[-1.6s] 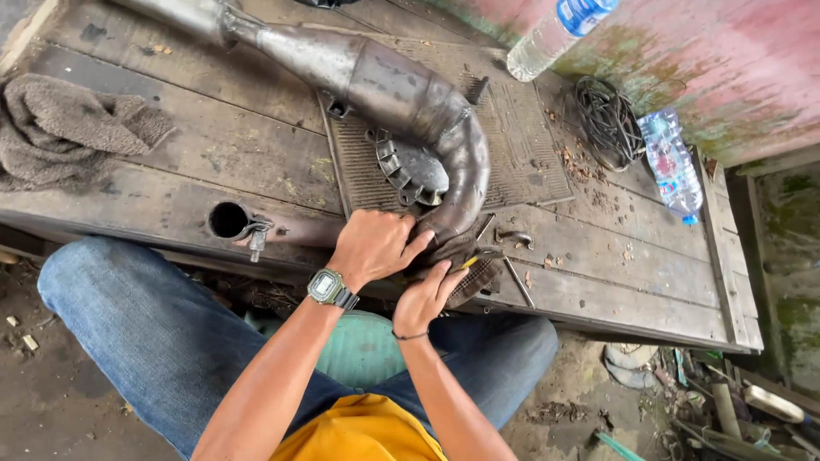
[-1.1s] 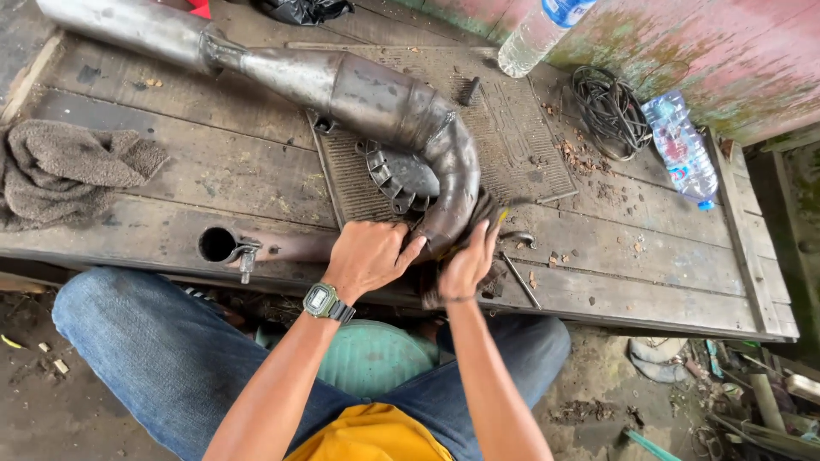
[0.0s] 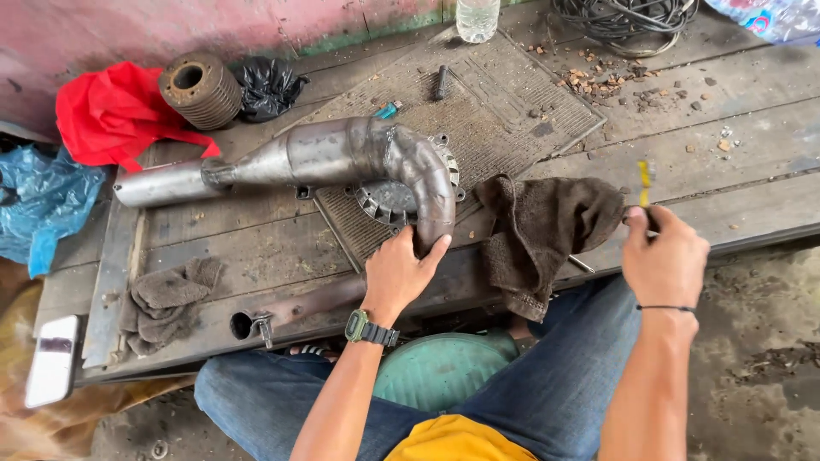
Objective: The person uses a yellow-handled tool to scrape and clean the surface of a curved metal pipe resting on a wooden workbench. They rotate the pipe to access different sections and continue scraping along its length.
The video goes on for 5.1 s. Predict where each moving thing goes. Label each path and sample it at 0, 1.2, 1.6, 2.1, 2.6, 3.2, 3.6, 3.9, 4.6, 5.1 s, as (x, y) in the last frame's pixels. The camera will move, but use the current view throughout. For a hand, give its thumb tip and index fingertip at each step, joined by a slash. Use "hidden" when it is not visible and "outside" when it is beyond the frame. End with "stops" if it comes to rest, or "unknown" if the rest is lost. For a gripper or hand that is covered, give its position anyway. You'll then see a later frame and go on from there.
yellow-handled brush: (644, 195) (658, 244) (660, 242) (460, 234) (481, 221) (414, 191) (453, 234) (449, 270) (336, 318) (315, 313)
curved metal exhaust pipe: (348, 150) (339, 152) (336, 153) (336, 153) (335, 155) (339, 155) (331, 157) (327, 160) (338, 155) (332, 153)
left hand: (447, 239)/(416, 256) (441, 251)/(411, 230) (389, 302)/(379, 271) (190, 361)/(178, 335) (233, 318)/(254, 312) (232, 333)/(272, 310) (222, 339)/(264, 313) (200, 325)/(241, 306) (214, 313)/(258, 311) (214, 313)/(254, 313)
right hand: (639, 212)/(632, 224) (646, 252)/(628, 248) (644, 253)/(632, 240) (464, 258)/(466, 222) (462, 237)/(480, 220) (423, 211)/(424, 194) (456, 255)/(457, 226) (452, 291)/(453, 260) (347, 325)/(334, 342) (328, 322)/(318, 342)

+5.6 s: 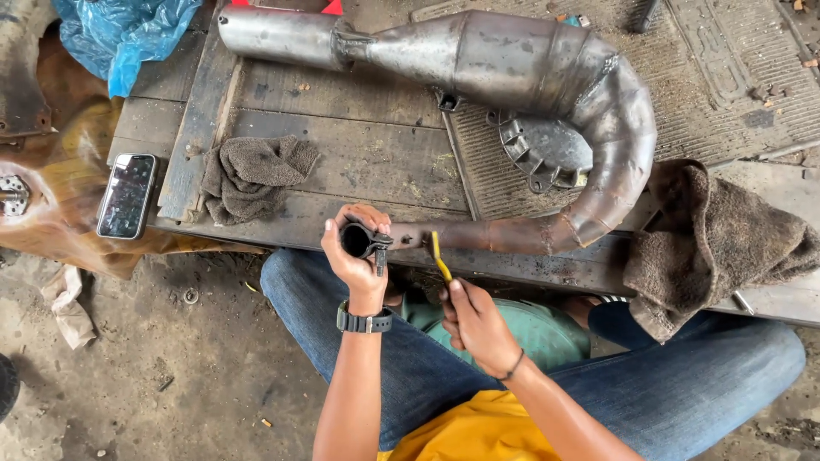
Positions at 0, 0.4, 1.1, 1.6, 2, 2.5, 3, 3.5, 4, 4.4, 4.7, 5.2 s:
yellow-handled brush: (442, 266) (422, 272) (464, 280) (452, 273) (439, 263) (515, 260) (532, 276) (509, 273) (498, 271) (527, 271) (509, 269) (545, 268)
left hand: (324, 220)/(371, 233) (333, 226)/(373, 232) (333, 225)/(373, 234) (327, 221)/(371, 235) (328, 220)/(369, 234) (328, 221)/(370, 234) (331, 222)/(370, 236) (332, 221)/(370, 235) (332, 223)/(369, 238) (332, 222)/(369, 237) (343, 222)/(378, 238) (341, 218)/(376, 232)
right hand: (456, 282)/(441, 300) (423, 288)/(419, 311) (458, 298)/(448, 312) (447, 290)/(433, 303) (440, 284)/(429, 298) (506, 283)/(490, 288) (533, 296)/(526, 282) (510, 293)/(507, 281) (498, 292)/(500, 281) (514, 291)/(512, 279) (506, 290)/(506, 276) (542, 287)/(528, 300)

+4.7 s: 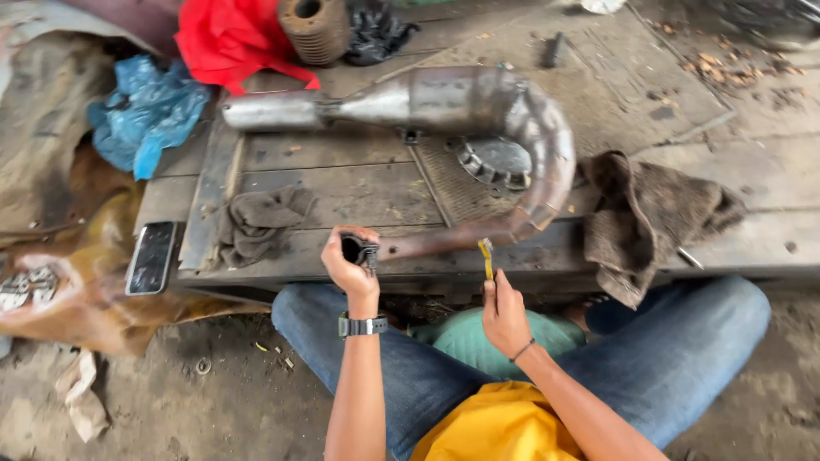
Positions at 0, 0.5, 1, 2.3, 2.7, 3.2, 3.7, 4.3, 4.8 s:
yellow-handled brush: (488, 266) (516, 257) (542, 240) (555, 245) (548, 250) (561, 237) (549, 250) (545, 257) (565, 225)
right hand: (488, 284)/(488, 275) (516, 273)/(508, 288) (551, 253)/(551, 258) (558, 247)/(545, 268) (547, 258)/(530, 274) (561, 248)/(541, 265) (550, 263)/(530, 283) (545, 266)/(531, 293) (565, 231)/(551, 256)

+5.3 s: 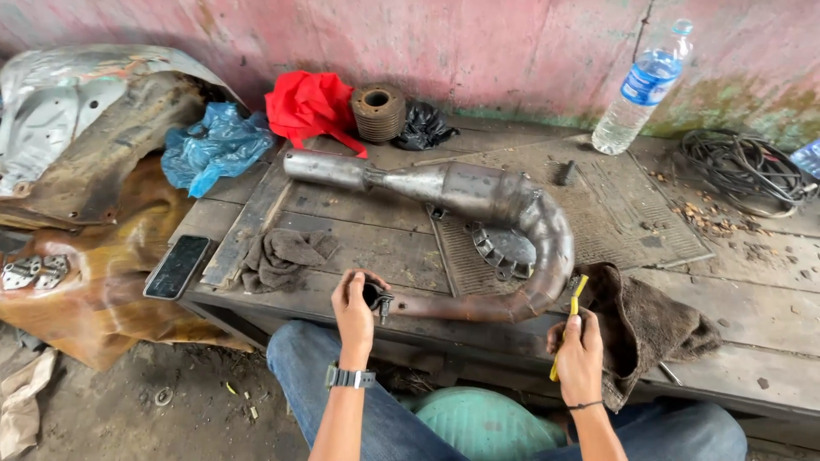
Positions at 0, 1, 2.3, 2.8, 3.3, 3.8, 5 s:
yellow-handled brush: (573, 311) (550, 337) (552, 328) (544, 331) (532, 339) (556, 325) (538, 349)
left hand: (360, 273)/(376, 282) (556, 292)/(522, 277) (553, 286)/(525, 270) (551, 284)/(522, 275) (557, 283)/(528, 271) (557, 283)/(528, 274) (550, 287)/(522, 268)
right hand: (576, 317)/(564, 315) (546, 328)/(572, 304) (555, 320)/(574, 302) (552, 315)/(567, 301) (532, 338)/(548, 320) (552, 317)/(567, 302) (546, 327)/(549, 318)

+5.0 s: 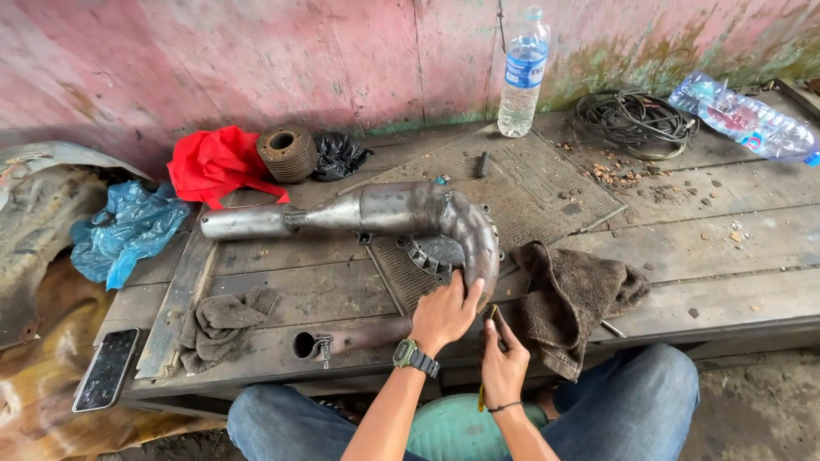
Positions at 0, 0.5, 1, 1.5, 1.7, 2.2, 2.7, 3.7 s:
yellow-handled brush: (489, 346) (496, 328) (494, 331) (494, 334) (494, 317) (487, 339) (499, 318) (489, 333)
right hand: (490, 323)/(494, 312) (500, 302)/(507, 294) (496, 307)/(505, 300) (496, 313)/(505, 303) (498, 296)/(505, 287) (491, 315)/(499, 302) (495, 292)/(507, 288) (493, 310)/(498, 299)

